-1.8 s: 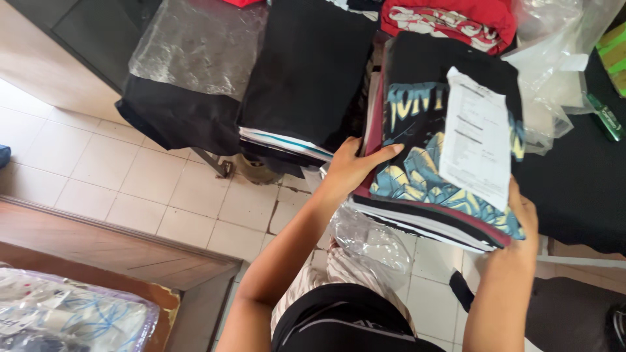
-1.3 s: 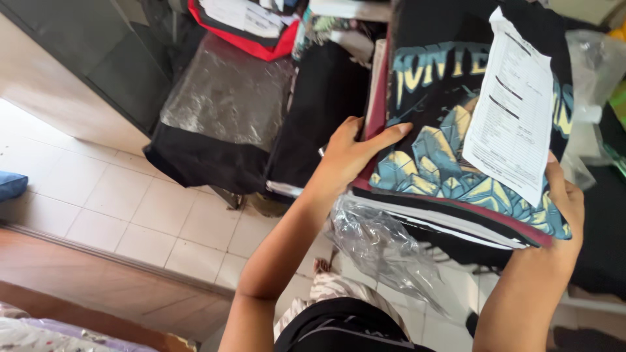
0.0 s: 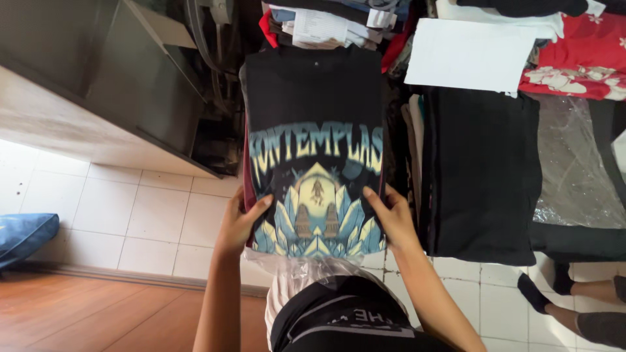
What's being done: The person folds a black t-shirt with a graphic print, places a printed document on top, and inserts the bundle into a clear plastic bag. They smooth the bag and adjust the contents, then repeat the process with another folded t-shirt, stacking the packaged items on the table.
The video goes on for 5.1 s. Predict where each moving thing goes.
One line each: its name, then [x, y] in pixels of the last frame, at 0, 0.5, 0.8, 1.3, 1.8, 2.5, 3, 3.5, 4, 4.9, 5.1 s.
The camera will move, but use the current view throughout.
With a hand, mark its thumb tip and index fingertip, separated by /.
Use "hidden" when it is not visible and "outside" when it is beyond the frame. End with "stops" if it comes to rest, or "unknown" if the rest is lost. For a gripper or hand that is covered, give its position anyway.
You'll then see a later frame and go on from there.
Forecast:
stack of folded shirts with black graphic tee: [313, 154] [320, 158] [320, 160] [319, 135] [321, 115] [318, 112] [396, 133] stops
white printed receipt: [469, 56] [469, 56] [469, 56] [469, 56] [469, 56] [469, 56] [467, 33] [452, 67] [364, 170] [404, 153] [403, 157]
clear plastic bag: [298, 268] [245, 244] [216, 207] [209, 186] [225, 157] [240, 155] [261, 140] [259, 161] [266, 192] [297, 196] [297, 199]
left hand: [270, 198]/[267, 182] [277, 190]/[265, 175] [271, 155]/[271, 161] [272, 123]/[261, 133] [326, 144]/[321, 111] [331, 139]/[325, 111] [358, 114]/[339, 76] [342, 127]/[335, 108] [322, 178]/[316, 155] [345, 189]/[340, 173] [331, 205]/[330, 194]
right hand: [368, 191]/[364, 184] [375, 174]/[386, 166] [374, 155]/[381, 155] [371, 137]/[383, 134] [338, 129]/[350, 96] [329, 104]/[338, 71] [414, 91]/[430, 39] [467, 82]/[459, 71] [385, 129]/[383, 133] [391, 177]/[399, 140] [393, 180]/[399, 140]

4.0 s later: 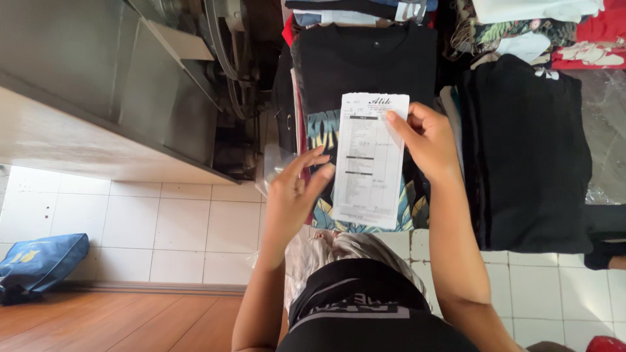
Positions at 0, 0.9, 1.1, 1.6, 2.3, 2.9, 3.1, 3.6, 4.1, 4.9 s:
white printed receipt: [371, 159] [415, 141] [415, 147] [423, 143] stops
clear plastic bag: [272, 191] [304, 192] [304, 196] [342, 248] [365, 244] [397, 257] [402, 235] [443, 248] [442, 258] [429, 251]
left hand: [328, 171]/[319, 147] [353, 181]/[345, 164] [340, 198]/[338, 187] [324, 214]/[338, 208] [324, 225]/[328, 211] [335, 182]/[324, 177] [335, 189]/[321, 183] [415, 253]/[403, 203] [405, 223]/[401, 222] [466, 262]/[452, 217]
right hand: [388, 114]/[387, 119] [398, 164]/[403, 124] [400, 165]/[403, 124] [397, 170]/[413, 119] [408, 239]/[403, 240] [418, 252]/[418, 250] [435, 253]/[433, 245] [494, 275]/[499, 271] [487, 268]/[493, 260] [439, 250]/[430, 237]

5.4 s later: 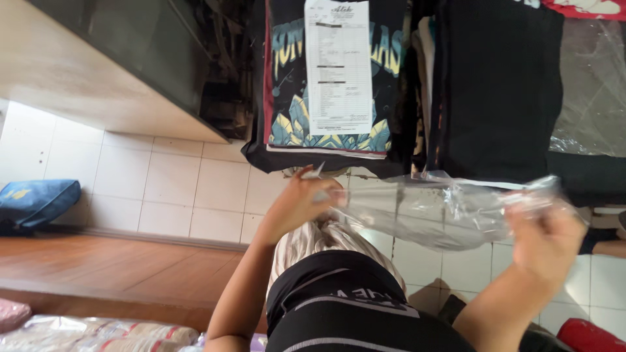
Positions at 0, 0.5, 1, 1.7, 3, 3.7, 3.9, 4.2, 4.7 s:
clear plastic bag: [430, 210] [375, 209] [381, 204] [355, 220] [354, 202] [348, 204] [357, 202] [377, 198] [365, 202]
left hand: [347, 202]/[343, 192] [380, 226]/[375, 203] [337, 201]/[335, 165] [363, 198]/[365, 191] [360, 209]/[366, 165] [370, 175]/[376, 188] [365, 169]/[370, 183] [332, 156]/[344, 177] [352, 169]/[358, 163]
right hand: [506, 207]/[510, 200] [375, 219]/[375, 186] [464, 217]/[460, 207] [376, 238]/[393, 178] [354, 227]/[359, 220] [355, 209]/[360, 214] [358, 179]/[367, 190] [425, 157]/[419, 157] [399, 181]/[397, 178]

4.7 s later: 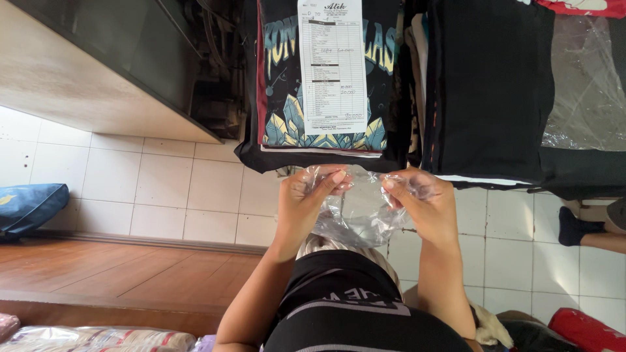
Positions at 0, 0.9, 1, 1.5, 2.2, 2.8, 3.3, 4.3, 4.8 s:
clear plastic bag: [354, 205] [347, 208] [348, 208] [351, 207] [373, 217] [359, 204] [349, 211] [350, 199] [356, 190]
left hand: [339, 174]/[345, 166] [345, 175]/[345, 169] [341, 173]/[344, 170] [335, 174]/[341, 171] [334, 205]/[337, 186] [282, 178]/[289, 190] [253, 171]/[264, 183] [262, 161]/[265, 157] [263, 164]/[267, 154]
right hand: [387, 183]/[385, 180] [374, 178]/[378, 187] [380, 178]/[376, 182] [383, 179]/[376, 187] [419, 207]/[419, 181] [441, 202]/[433, 198] [451, 200]/[442, 212] [458, 219]/[456, 217] [447, 207]/[445, 197]

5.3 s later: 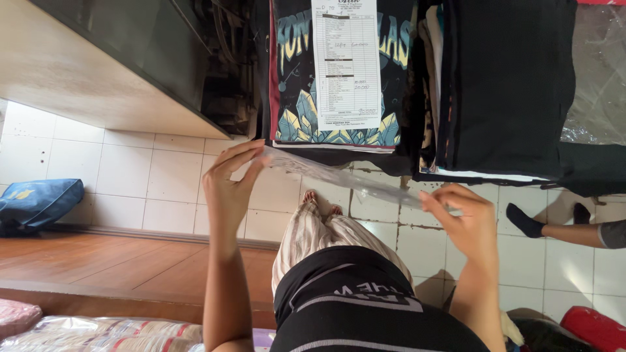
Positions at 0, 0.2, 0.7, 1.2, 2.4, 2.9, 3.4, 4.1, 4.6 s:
clear plastic bag: [347, 181] [345, 177] [345, 176] [350, 179] [352, 179] [342, 185] [330, 176] [325, 169] [340, 181]
left hand: [268, 159]/[260, 145] [261, 156]/[258, 149] [247, 171]/[264, 152] [265, 187]/[280, 163] [275, 191]/[283, 151] [278, 202]/[277, 174] [268, 171]/[262, 167] [259, 172]/[252, 149] [257, 177]/[266, 157]
right hand: [423, 199]/[427, 208] [415, 193]/[418, 185] [420, 197]/[428, 185] [427, 195]/[430, 187] [409, 203]/[426, 168] [400, 210]/[408, 178] [393, 175]/[403, 180] [386, 190]/[390, 170] [418, 182]/[412, 171]

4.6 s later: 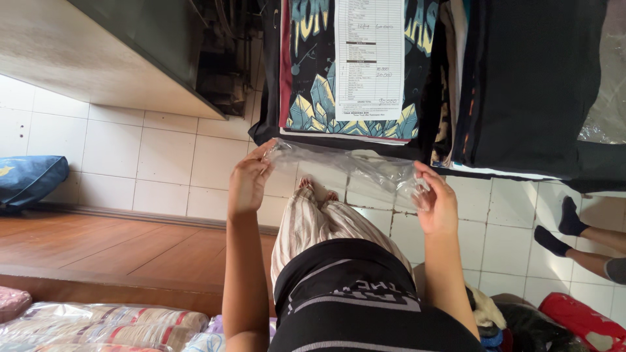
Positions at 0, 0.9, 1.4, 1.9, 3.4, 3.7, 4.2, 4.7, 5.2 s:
clear plastic bag: [347, 171] [337, 162] [338, 159] [334, 158] [335, 162] [339, 160] [335, 157] [329, 153] [330, 150]
left hand: [263, 162]/[273, 142] [273, 135]/[270, 131] [276, 124]/[274, 119] [278, 133]/[274, 129] [277, 143]/[279, 116] [282, 139]/[281, 117] [275, 127]/[275, 105] [269, 125]/[272, 114] [274, 121]/[273, 111]
right hand: [427, 177]/[421, 166] [405, 157]/[413, 161] [411, 139]/[417, 143] [396, 145]/[409, 145] [395, 154]/[400, 151] [406, 145]/[406, 142] [408, 143]/[403, 144] [396, 133]/[395, 140] [402, 131]/[406, 130]

